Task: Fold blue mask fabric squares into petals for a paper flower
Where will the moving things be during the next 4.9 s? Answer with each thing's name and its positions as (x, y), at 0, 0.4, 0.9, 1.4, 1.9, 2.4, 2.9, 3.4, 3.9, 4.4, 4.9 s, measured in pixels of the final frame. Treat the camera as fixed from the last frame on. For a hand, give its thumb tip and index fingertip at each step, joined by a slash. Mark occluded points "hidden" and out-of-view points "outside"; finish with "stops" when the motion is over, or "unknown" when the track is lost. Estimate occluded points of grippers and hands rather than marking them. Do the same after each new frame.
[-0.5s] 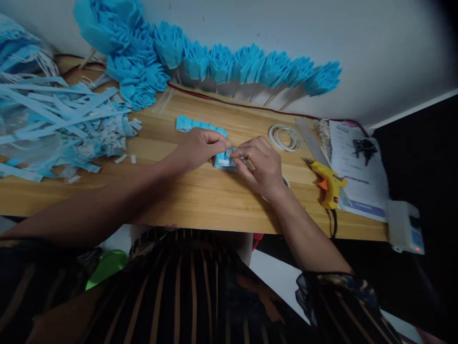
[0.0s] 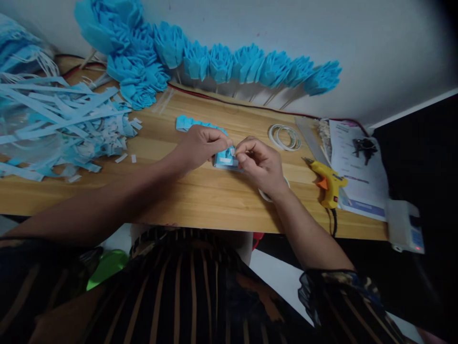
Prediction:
folded blue fabric petal: (226, 154) (222, 149) (225, 155) (230, 147) (228, 150) (229, 145) (229, 148) (232, 155) (239, 147) stops
left hand: (226, 140)/(222, 152) (228, 135)/(217, 151) (229, 143)/(221, 156) (236, 151)/(227, 156) (231, 153)/(223, 157) (230, 147)/(223, 153) (229, 150)/(235, 137) (231, 160)/(244, 133) (234, 148)/(231, 151) (236, 150)/(224, 158) (235, 152)/(225, 160)
right hand: (235, 155)/(235, 160) (245, 146)/(239, 141) (236, 153)/(231, 155) (239, 147)/(238, 155) (238, 146)/(239, 154) (264, 130)/(256, 137) (263, 138)/(267, 148) (242, 145)/(239, 149) (246, 139)/(247, 146) (239, 151)/(242, 155) (236, 151)/(244, 156)

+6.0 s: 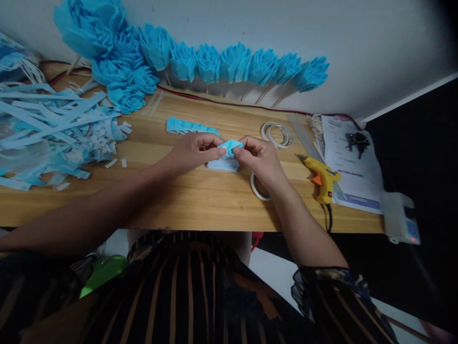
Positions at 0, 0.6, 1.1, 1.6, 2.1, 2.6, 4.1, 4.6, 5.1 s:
folded blue fabric petal: (230, 148) (229, 143) (227, 147) (225, 136) (223, 135) (224, 147) (227, 143) stops
small white tape piece: hidden hidden hidden (242, 150) (241, 144) (240, 141) (260, 124) (244, 113) (251, 111)
left hand: (226, 154)/(222, 156) (223, 148)/(215, 154) (222, 151)/(217, 154) (226, 139)/(219, 145) (224, 141)/(222, 140) (224, 150)/(227, 152) (227, 153)/(235, 135) (229, 153)/(235, 128) (223, 149)/(216, 157)
right hand: (226, 148)/(238, 157) (224, 150)/(239, 155) (227, 148)/(236, 155) (257, 137)/(253, 113) (238, 147)/(242, 113) (247, 153)/(262, 112) (265, 125)/(257, 129) (236, 140)/(242, 116) (247, 133)/(248, 120)

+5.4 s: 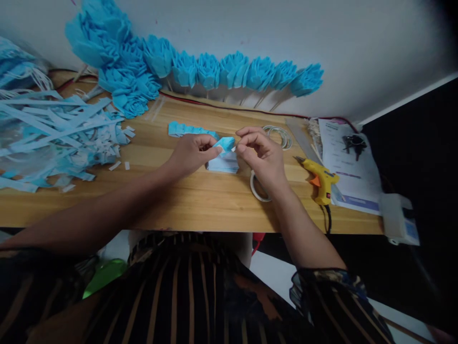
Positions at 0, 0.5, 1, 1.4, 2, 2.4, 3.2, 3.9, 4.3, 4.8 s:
folded blue fabric petal: (226, 144) (226, 145) (227, 146) (226, 146) (224, 143) (226, 148) (230, 147) (233, 152) (230, 151) (228, 146)
right hand: (235, 146)/(237, 150) (232, 148)/(233, 151) (231, 146)/(233, 150) (231, 148)/(233, 151) (240, 140)/(243, 120) (228, 148)/(231, 126) (240, 139)/(236, 127) (228, 148)/(228, 131) (241, 136)/(233, 129) (238, 139)/(234, 129)

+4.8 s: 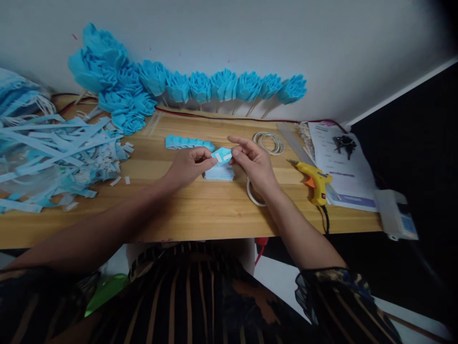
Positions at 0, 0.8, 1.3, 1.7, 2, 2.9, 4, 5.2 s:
folded blue fabric petal: (223, 156) (225, 168) (225, 157) (223, 161) (224, 163) (225, 156) (223, 145) (209, 137)
left hand: (216, 161)/(208, 168) (221, 171)/(213, 177) (218, 158)/(212, 166) (221, 164)/(212, 169) (221, 166)/(213, 171) (217, 156)/(210, 167) (213, 139)/(212, 150) (195, 136)/(202, 131)
right hand: (231, 150)/(227, 139) (223, 156)/(219, 144) (225, 154)/(226, 138) (224, 156)/(221, 141) (226, 153)/(222, 140) (227, 153)/(227, 137) (229, 137)/(226, 125) (215, 140)/(206, 126)

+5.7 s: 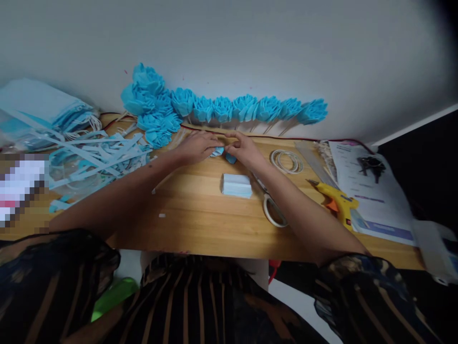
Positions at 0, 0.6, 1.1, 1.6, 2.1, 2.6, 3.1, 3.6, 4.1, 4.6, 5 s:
left hand: (214, 148)/(224, 146) (187, 138)/(194, 135) (206, 175)/(215, 174) (215, 171)/(216, 170) (211, 169)/(216, 165) (209, 155)/(213, 151) (211, 157)/(213, 156) stops
right hand: (225, 149)/(223, 138) (227, 151)/(222, 139) (226, 152)/(219, 138) (229, 151)/(222, 137) (245, 145)/(236, 136) (235, 144)/(227, 145) (230, 141)/(218, 142) (228, 145)/(216, 147) stops

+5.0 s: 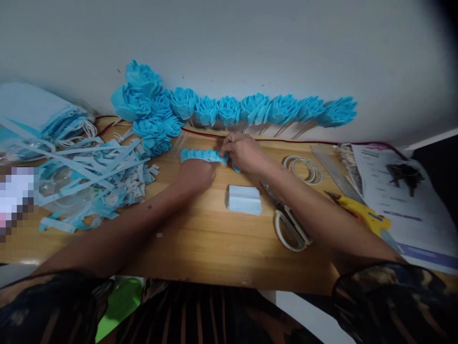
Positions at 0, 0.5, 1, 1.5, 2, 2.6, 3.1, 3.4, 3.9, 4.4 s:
pale blue mask fabric square: (244, 198) (244, 198) (244, 198) (244, 198) (244, 198) (244, 198) (244, 198) (241, 197) (241, 197) (232, 177)
white-handled scissors: (284, 215) (284, 215) (284, 215) (284, 215) (284, 215) (296, 212) (307, 224) (309, 222) stops
left hand: (212, 168)/(216, 167) (216, 167)/(218, 165) (201, 140)/(202, 139) (175, 212)/(180, 203) (144, 199)/(148, 199) (161, 205)/(169, 195) (236, 187)/(240, 177) (233, 189)/(240, 175) (237, 189)/(235, 187) (232, 172)/(229, 172)
right hand: (230, 150)/(220, 156) (257, 153)/(240, 151) (287, 181)/(270, 170) (286, 231)/(280, 209) (293, 227)/(283, 210) (302, 221)/(292, 206) (247, 187)/(249, 183) (245, 189)/(249, 192) (251, 183)/(251, 189) (241, 196)/(242, 170)

